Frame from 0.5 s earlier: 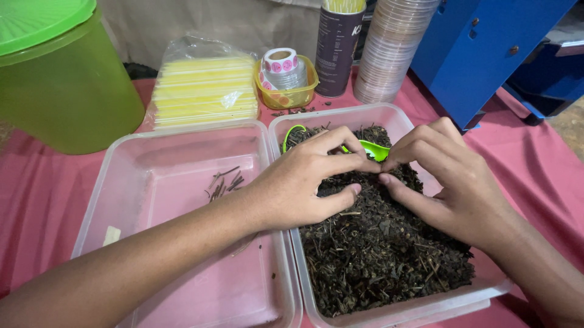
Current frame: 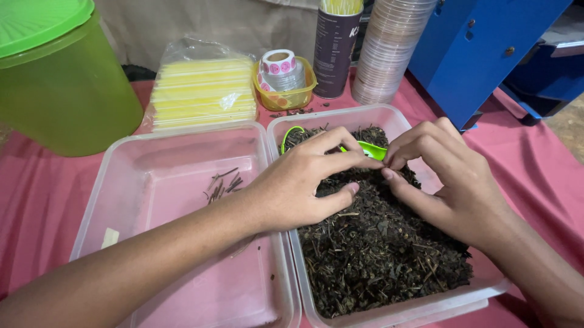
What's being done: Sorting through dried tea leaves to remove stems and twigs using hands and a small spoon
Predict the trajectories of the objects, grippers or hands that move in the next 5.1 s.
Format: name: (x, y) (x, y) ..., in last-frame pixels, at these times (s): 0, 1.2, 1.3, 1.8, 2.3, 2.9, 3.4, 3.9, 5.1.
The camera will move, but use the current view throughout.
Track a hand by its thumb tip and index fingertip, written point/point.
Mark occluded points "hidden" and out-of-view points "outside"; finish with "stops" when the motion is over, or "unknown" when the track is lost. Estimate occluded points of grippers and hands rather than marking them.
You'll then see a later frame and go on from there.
thin light-brown tea stem: hidden (372, 185) (371, 183) (370, 167) (370, 167) (373, 169) (369, 171) (370, 172) (368, 176)
left hand: (358, 187)/(381, 165) (364, 182)/(362, 179) (362, 179)/(359, 177) (356, 165)/(353, 166) (355, 166)/(352, 167) (357, 167)/(353, 166) (358, 170)/(356, 165) (359, 173)/(359, 171) (360, 174)/(359, 172)
right hand: (386, 172)/(397, 170) (370, 198)/(379, 186) (371, 195)/(381, 185) (384, 173)/(385, 166) (384, 169)/(385, 164) (382, 177)/(382, 167) (380, 179)/(382, 171) (380, 180)/(380, 172) (377, 184)/(376, 175)

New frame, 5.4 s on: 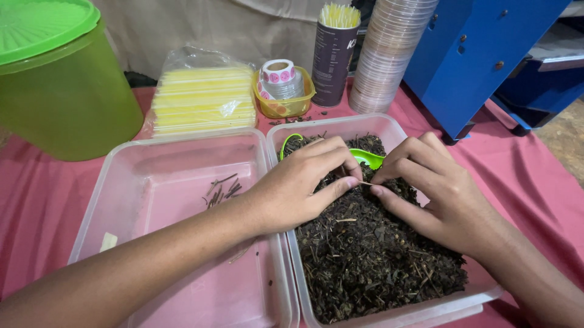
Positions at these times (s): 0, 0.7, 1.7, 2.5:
left hand: (357, 180)/(354, 181) (358, 186)/(354, 182) (195, 203)/(183, 194) (185, 177)/(198, 170)
right hand: (373, 192)/(375, 186) (377, 189)/(376, 181) (216, 187)/(213, 181) (242, 153)/(235, 156)

